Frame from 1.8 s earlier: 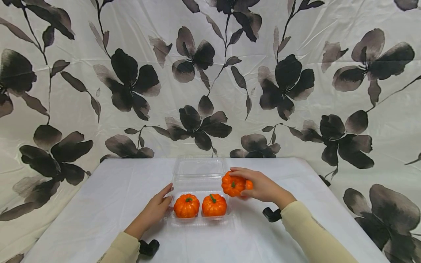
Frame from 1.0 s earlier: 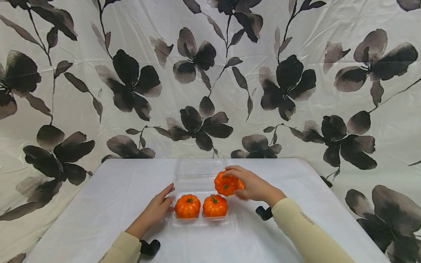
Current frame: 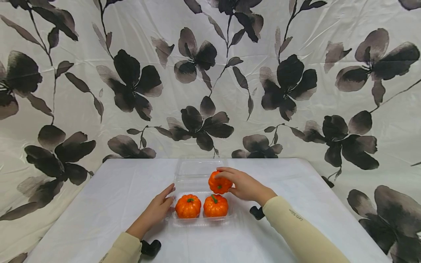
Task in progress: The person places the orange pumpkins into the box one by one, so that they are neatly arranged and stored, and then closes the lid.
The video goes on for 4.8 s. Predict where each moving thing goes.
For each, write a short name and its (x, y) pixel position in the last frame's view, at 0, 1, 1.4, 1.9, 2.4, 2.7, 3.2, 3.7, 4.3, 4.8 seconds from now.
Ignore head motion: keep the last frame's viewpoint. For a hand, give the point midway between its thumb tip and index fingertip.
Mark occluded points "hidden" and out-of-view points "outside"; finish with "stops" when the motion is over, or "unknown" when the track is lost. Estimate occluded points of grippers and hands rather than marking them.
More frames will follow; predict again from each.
right hand: (216, 184) (217, 187) (213, 189) (213, 191) (212, 193) (212, 192) (215, 191) (221, 185) (231, 181) (236, 180)

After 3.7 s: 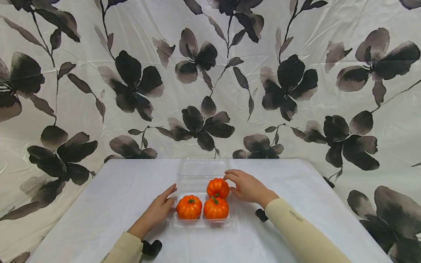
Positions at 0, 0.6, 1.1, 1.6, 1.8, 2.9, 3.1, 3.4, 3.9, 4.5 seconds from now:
right hand: (221, 184) (230, 180) (236, 179) (240, 176) (242, 176) (242, 182) (242, 182) (242, 183) (243, 182) (244, 177)

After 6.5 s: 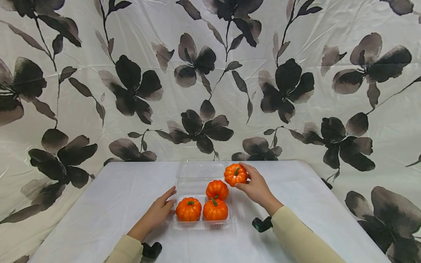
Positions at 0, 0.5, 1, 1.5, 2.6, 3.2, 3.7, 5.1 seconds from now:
small orange pumpkin: (236, 175) (231, 173) (228, 173) (222, 172) (208, 176) (200, 179) (198, 181) (194, 190)
right hand: (231, 172) (225, 171) (222, 170) (218, 167) (203, 172) (196, 175) (193, 178) (188, 187)

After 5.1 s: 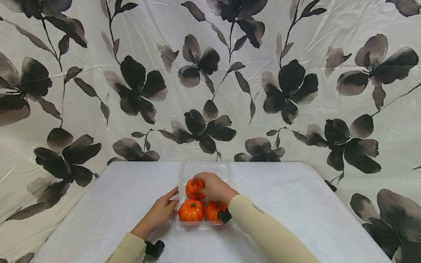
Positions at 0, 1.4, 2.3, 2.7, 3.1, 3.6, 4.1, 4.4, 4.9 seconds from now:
left hand: (174, 192) (174, 192) (175, 188) (173, 182) (170, 176) (171, 174) (172, 174) (173, 174) (175, 176)
right hand: (191, 187) (190, 189) (197, 183) (205, 177) (213, 172) (221, 168) (226, 169) (226, 171) (226, 174)

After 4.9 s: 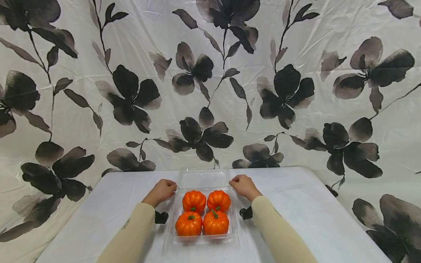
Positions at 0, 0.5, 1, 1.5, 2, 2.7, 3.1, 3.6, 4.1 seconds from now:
left hand: (171, 185) (172, 184) (172, 182) (172, 181) (171, 172) (169, 162) (168, 165) (168, 166) (168, 170)
right hand: (224, 182) (225, 181) (226, 180) (226, 178) (226, 172) (227, 158) (227, 159) (230, 161) (230, 167)

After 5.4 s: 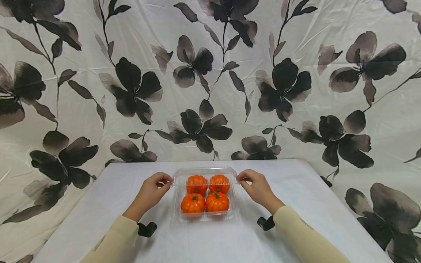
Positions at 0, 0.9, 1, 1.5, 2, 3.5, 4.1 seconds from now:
left hand: (166, 182) (169, 195) (169, 196) stops
right hand: (232, 179) (233, 193) (234, 193) (231, 193) stops

